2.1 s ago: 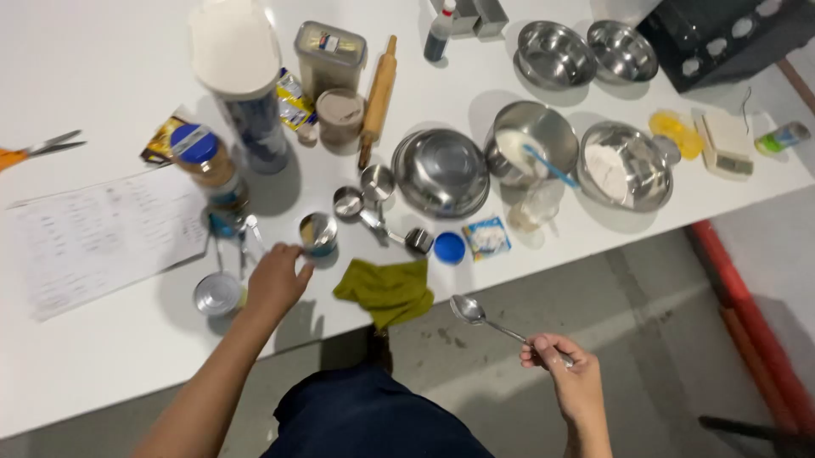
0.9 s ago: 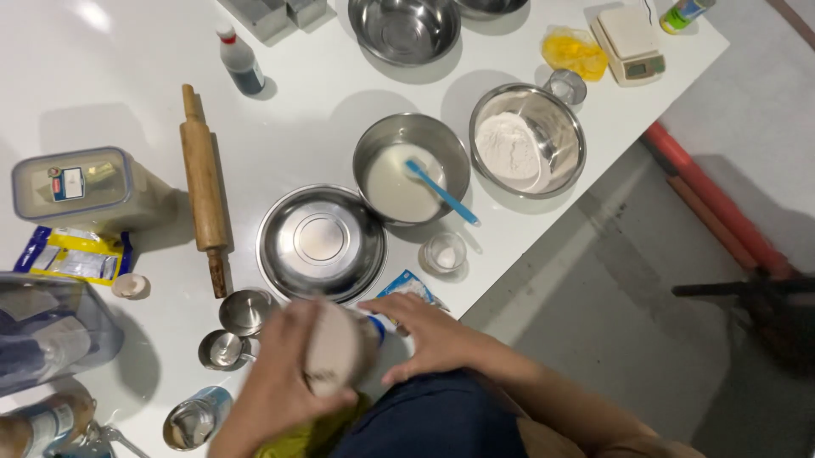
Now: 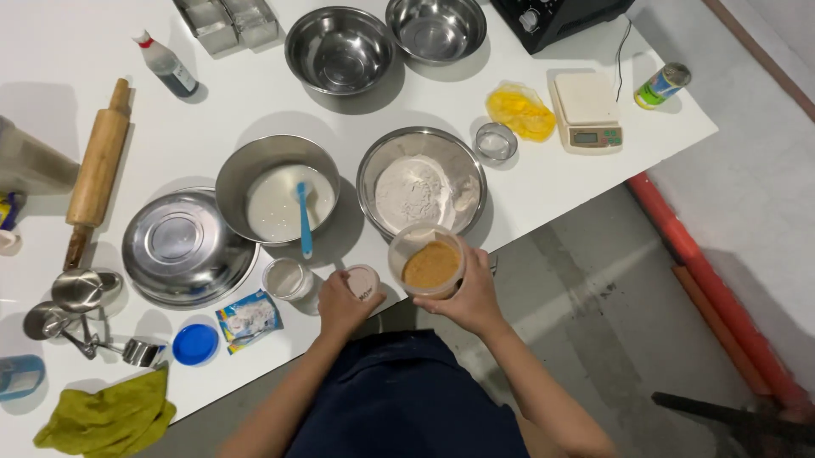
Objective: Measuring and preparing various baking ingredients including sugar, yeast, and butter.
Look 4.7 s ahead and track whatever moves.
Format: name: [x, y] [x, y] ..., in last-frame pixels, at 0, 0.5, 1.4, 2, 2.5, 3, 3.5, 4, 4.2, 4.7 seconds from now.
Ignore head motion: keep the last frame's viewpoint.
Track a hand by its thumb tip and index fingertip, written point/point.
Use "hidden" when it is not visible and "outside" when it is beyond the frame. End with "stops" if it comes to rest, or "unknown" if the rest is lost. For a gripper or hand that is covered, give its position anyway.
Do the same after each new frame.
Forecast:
metal spoon: hidden hidden [282, 100] [298, 140] [287, 131] [269, 130] [273, 157] [294, 145] [295, 128] hidden
round plastic brown sugar container: [427, 263] [384, 242] [242, 126] [233, 153] [226, 168] [202, 191] [213, 188] [215, 192] [204, 205] [185, 236]
round beige labeled lid: [360, 282] [343, 232] stops
left hand: [382, 296]/[343, 274] [398, 310]/[376, 236] [286, 186]/[211, 122] [283, 197]/[209, 150] [275, 208]/[201, 173] [253, 225]/[175, 198] [262, 226]/[187, 183] [265, 230]/[189, 191] [256, 238]/[177, 204] [247, 271]/[166, 242]
right hand: [417, 306]/[453, 237] [388, 289]/[415, 218] [314, 81]/[311, 97] [300, 96]/[304, 132] [295, 81]/[300, 117] [277, 139]/[282, 137] [286, 122]/[290, 147] [306, 98]/[304, 129] [306, 99]/[306, 125] [359, 153]/[376, 170]

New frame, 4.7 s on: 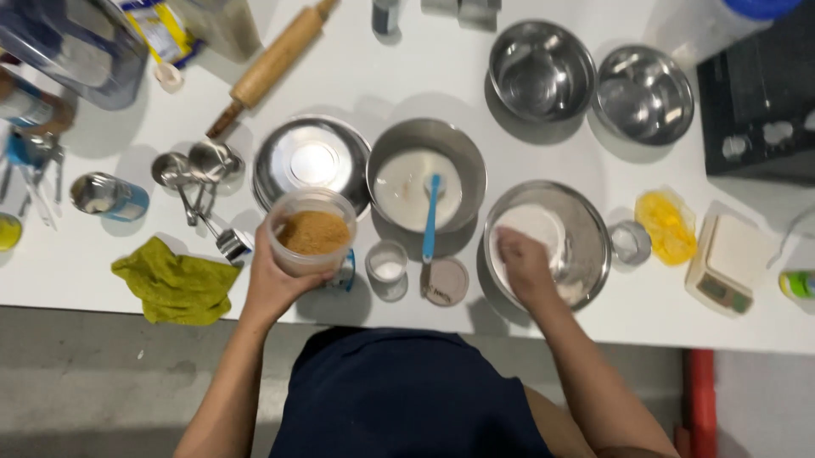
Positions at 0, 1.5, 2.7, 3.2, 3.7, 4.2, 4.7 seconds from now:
metal spoon: hidden hidden [447, 326] [414, 311] [439, 322] [444, 307] [459, 321]
round plastic brown sugar container: [311, 234] [345, 354] [100, 166] [131, 172] [147, 156] stops
round beige labeled lid: [444, 281] [341, 360] [89, 149] [113, 159] [130, 145] stops
small round blue lid: [257, 273] [257, 273] [257, 273] [257, 273] [257, 273] [306, 289] [314, 284]
left hand: [333, 282]/[283, 210] [324, 394]/[350, 314] [122, 195]/[77, 157] [132, 201]/[89, 154] [209, 225]/[208, 202] [298, 318]/[312, 284] [303, 300]/[319, 266]
right hand: [500, 238]/[501, 257] [376, 401]/[295, 322] [489, 313]/[469, 333] [434, 303]/[426, 318] [474, 326]/[459, 331] [476, 304]/[459, 315] [498, 321]/[477, 330]

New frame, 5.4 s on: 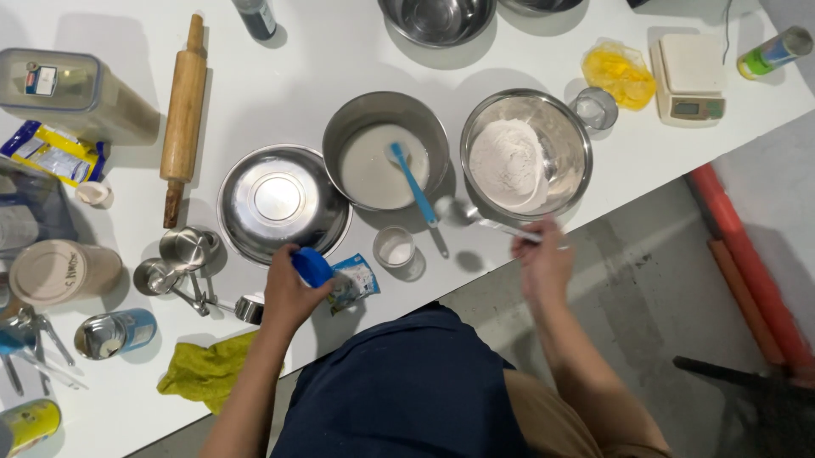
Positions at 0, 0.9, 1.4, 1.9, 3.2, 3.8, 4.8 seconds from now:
metal spoon: [502, 228] [555, 199] hidden hidden [367, 300] [374, 335] [397, 313]
small clear jar of white powder: [395, 249] [397, 260] [353, 279] [196, 297] [86, 205] stops
small round blue lid: [312, 267] [403, 248] [340, 259] [80, 317] [54, 196] stops
tall rectangular plastic container: [99, 106] [99, 106] [99, 106] [99, 106] [98, 85] [89, 88] [262, 262]
rectangular snap lid with label: [47, 80] [47, 80] [47, 80] [47, 80] [59, 55] [55, 61] [240, 244]
left hand: [332, 282]/[297, 247] [411, 269]/[388, 223] [364, 288]/[325, 239] [106, 340]/[57, 274] [98, 79]/[123, 107] [66, 77]/[73, 97] [227, 255]/[238, 237]
right hand: [554, 222]/[534, 228] [595, 189]/[577, 209] [413, 250]/[415, 223] [226, 320]/[204, 243] [340, 238]/[349, 243] [344, 267]/[348, 271] [351, 257]/[348, 265]

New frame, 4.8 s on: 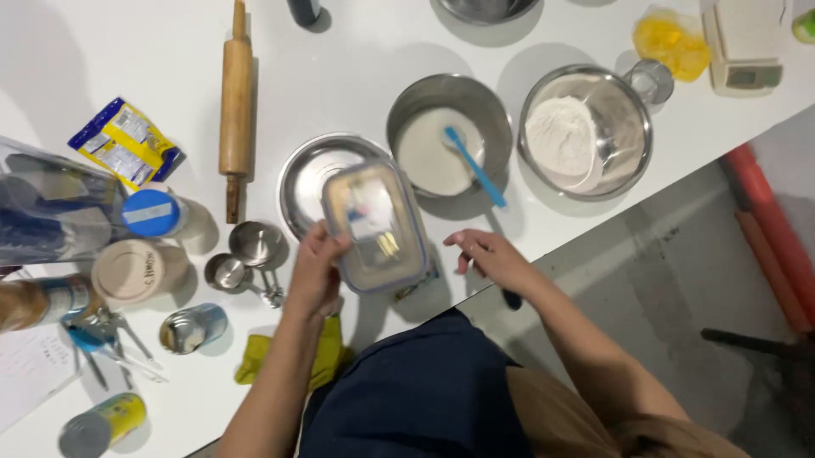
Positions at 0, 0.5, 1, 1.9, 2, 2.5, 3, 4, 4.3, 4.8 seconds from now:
metal spoon: [507, 290] hidden hidden [513, 230] [504, 232] [529, 253] [549, 258] [529, 272] [510, 276] [485, 280]
tall rectangular plastic container: [382, 244] [492, 260] [474, 254] [449, 239] [446, 240] [447, 250] [450, 248] [460, 290] stops
rectangular snap lid with label: [374, 226] [496, 254] [473, 247] [446, 232] [443, 234] [453, 258] [455, 259] [379, 366] [410, 375] [416, 347]
left hand: [346, 239]/[349, 221] [472, 262]/[463, 263] [460, 256]/[452, 255] [428, 268]/[408, 266] [422, 266]/[409, 269] [392, 242]/[402, 254] [389, 240]/[391, 256] [356, 370]/[337, 381] [387, 366]/[370, 375] [433, 338]/[420, 301]
right hand: [459, 236]/[448, 245] [505, 234]/[513, 240] [482, 231]/[502, 240] [473, 201]/[466, 202] [471, 198]/[465, 197] [486, 238]/[500, 236] [489, 244]/[507, 246] [574, 242]/[548, 254] [471, 313]/[478, 298] [473, 279]/[487, 282]

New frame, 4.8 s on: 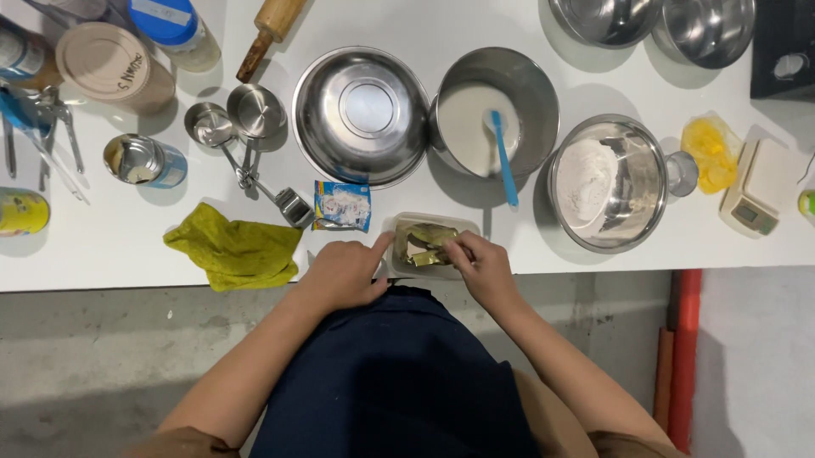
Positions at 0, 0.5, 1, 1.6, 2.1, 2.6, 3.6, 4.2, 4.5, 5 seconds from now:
metal spoon: [456, 251] hidden hidden [503, 269] [513, 256] [512, 235] [520, 241] [519, 237] stops
tall rectangular plastic container: [430, 246] [431, 245] [441, 237] [477, 236] [484, 229] [481, 230] [478, 228] [479, 229] [475, 225] [474, 221]
rectangular snap lid with label: [367, 276] [350, 284] [387, 298] [430, 299] [413, 237] [409, 282] [410, 248] [443, 270] [409, 258] [427, 266]
gold foil yeast packet: [429, 244] [429, 244] [429, 244] [429, 244] [429, 244] [429, 244] [493, 231] [493, 231] [491, 227] [491, 222]
left hand: [384, 279]/[389, 240] [412, 226]/[391, 211] [420, 264]/[398, 278] [457, 263]/[439, 271] [451, 197]/[431, 200] [443, 241]/[414, 239] [471, 229]/[469, 219] [477, 230]/[473, 215] [470, 223]/[471, 214] [469, 214]/[467, 208]
right hand: [447, 244]/[457, 254] [451, 252]/[450, 247] [449, 274]/[449, 263] [530, 276]/[517, 272] [544, 259]/[525, 256] [543, 231]/[523, 233] [556, 241]/[535, 240] stops

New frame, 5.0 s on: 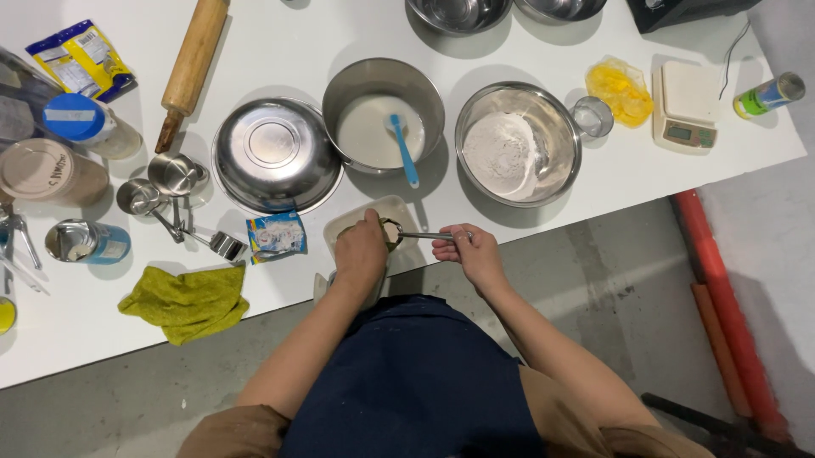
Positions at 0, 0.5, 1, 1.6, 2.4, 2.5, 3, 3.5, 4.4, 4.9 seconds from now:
metal spoon: [425, 235] [425, 227] [413, 237] [410, 235] [431, 237] [431, 237] [437, 243] [445, 238] [438, 115] [498, 195]
tall rectangular plastic container: [373, 237] [372, 235] [376, 236] [381, 234] [383, 231] [383, 231] [385, 231] [385, 232] [392, 238] [396, 236]
rectangular snap lid with label: [346, 291] [332, 290] [378, 292] [395, 290] [396, 291] [396, 291] [395, 290] [395, 290] [381, 303] [346, 280]
left hand: [373, 232]/[370, 227] [374, 239]/[370, 232] [382, 238]/[370, 234] [378, 232]/[367, 228] [381, 234]/[369, 226] [380, 234]/[369, 227] [379, 231]/[371, 229] [379, 231]/[371, 228] [382, 244]/[364, 246] [285, 232]/[306, 241]
right hand: [456, 227]/[441, 233] [454, 215]/[441, 223] [428, 229]/[424, 233] [427, 226]/[415, 231] [463, 231]/[447, 235] [462, 230]/[447, 235] [474, 240]/[458, 243] [486, 237]/[467, 239] [447, 120]/[441, 114] [543, 209]/[526, 206]

